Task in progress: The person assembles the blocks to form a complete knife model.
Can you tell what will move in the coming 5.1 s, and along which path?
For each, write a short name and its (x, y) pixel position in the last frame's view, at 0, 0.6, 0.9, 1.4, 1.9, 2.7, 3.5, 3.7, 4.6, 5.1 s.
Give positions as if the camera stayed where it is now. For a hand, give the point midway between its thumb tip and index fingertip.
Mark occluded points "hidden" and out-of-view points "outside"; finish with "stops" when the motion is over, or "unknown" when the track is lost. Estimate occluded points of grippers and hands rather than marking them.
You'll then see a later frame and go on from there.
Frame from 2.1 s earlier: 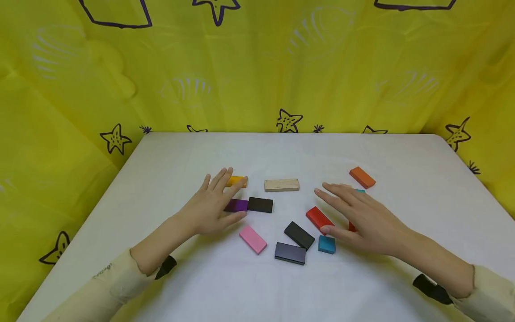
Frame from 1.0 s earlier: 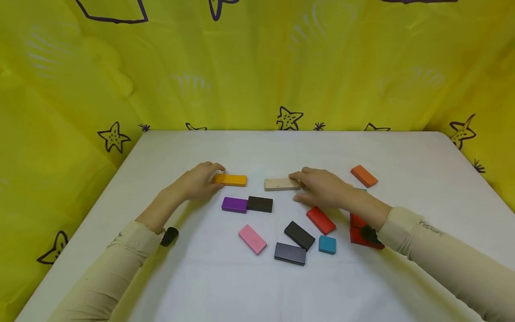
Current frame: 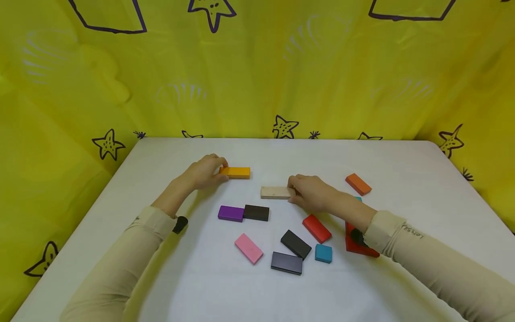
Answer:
long natural wood block: (278, 192) (277, 192) (279, 192) (271, 180) (266, 174) stops
right hand: (294, 197) (293, 197) (295, 197) (287, 184) (282, 177) (279, 175) (300, 167) (306, 168) (353, 177) (371, 185)

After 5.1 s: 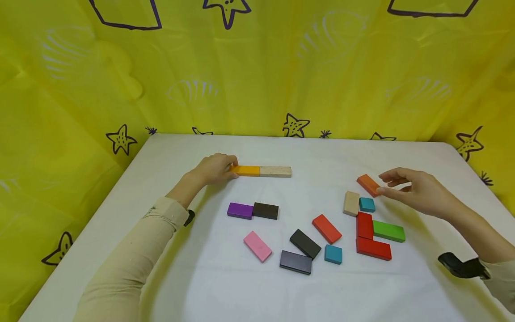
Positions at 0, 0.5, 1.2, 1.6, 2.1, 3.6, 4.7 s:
orange block: (369, 185) (370, 186) (371, 185) (372, 187) (366, 184) (315, 172) (302, 173)
right hand: (384, 187) (380, 193) (378, 191) (380, 191) (377, 186) (326, 175) (311, 174)

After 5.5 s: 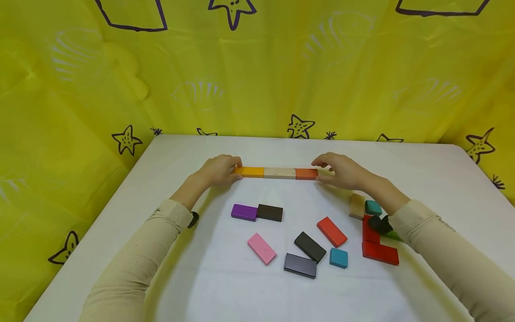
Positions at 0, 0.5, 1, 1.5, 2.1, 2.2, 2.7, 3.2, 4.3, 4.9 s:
short natural wood block: (356, 206) (356, 206) (356, 206) (357, 207) (351, 204) (350, 203) (345, 195) (340, 185) (332, 176) (330, 174)
right hand: (319, 173) (336, 179) (354, 193) (363, 202) (360, 205) (360, 205) (355, 198) (351, 187) (342, 178) (338, 177)

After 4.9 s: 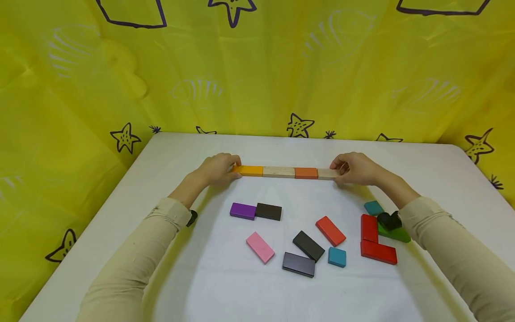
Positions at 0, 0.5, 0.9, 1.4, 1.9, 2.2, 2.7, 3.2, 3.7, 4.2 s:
dark red block: (369, 228) (369, 228) (369, 228) (369, 228) (369, 228) (369, 228) (369, 227) (361, 225) (361, 224) (361, 211)
right hand: (338, 177) (338, 174) (351, 180) (361, 195) (364, 211) (369, 215) (373, 224) (371, 226) (371, 228) (371, 216)

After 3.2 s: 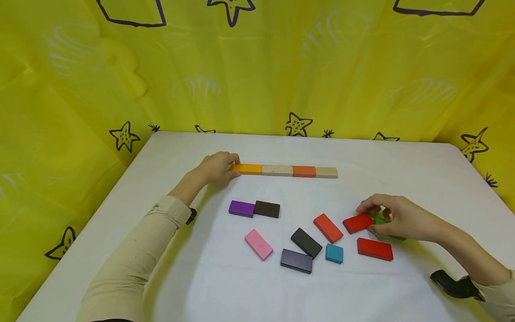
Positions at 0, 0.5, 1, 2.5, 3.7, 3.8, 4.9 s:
dark red block: (358, 223) (358, 222) (358, 209) (352, 174) stops
right hand: (368, 223) (368, 226) (368, 214) (362, 176) (359, 172) (358, 174) (338, 207)

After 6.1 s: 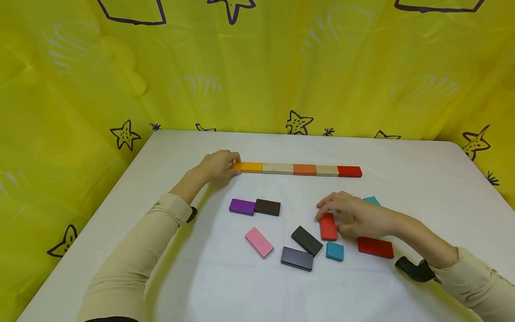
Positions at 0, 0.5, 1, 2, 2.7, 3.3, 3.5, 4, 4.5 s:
bright red block: (327, 226) (325, 222) (319, 211) (299, 186) (295, 182) (294, 179) stops
right hand: (333, 225) (334, 223) (329, 215) (309, 188) (304, 184) stops

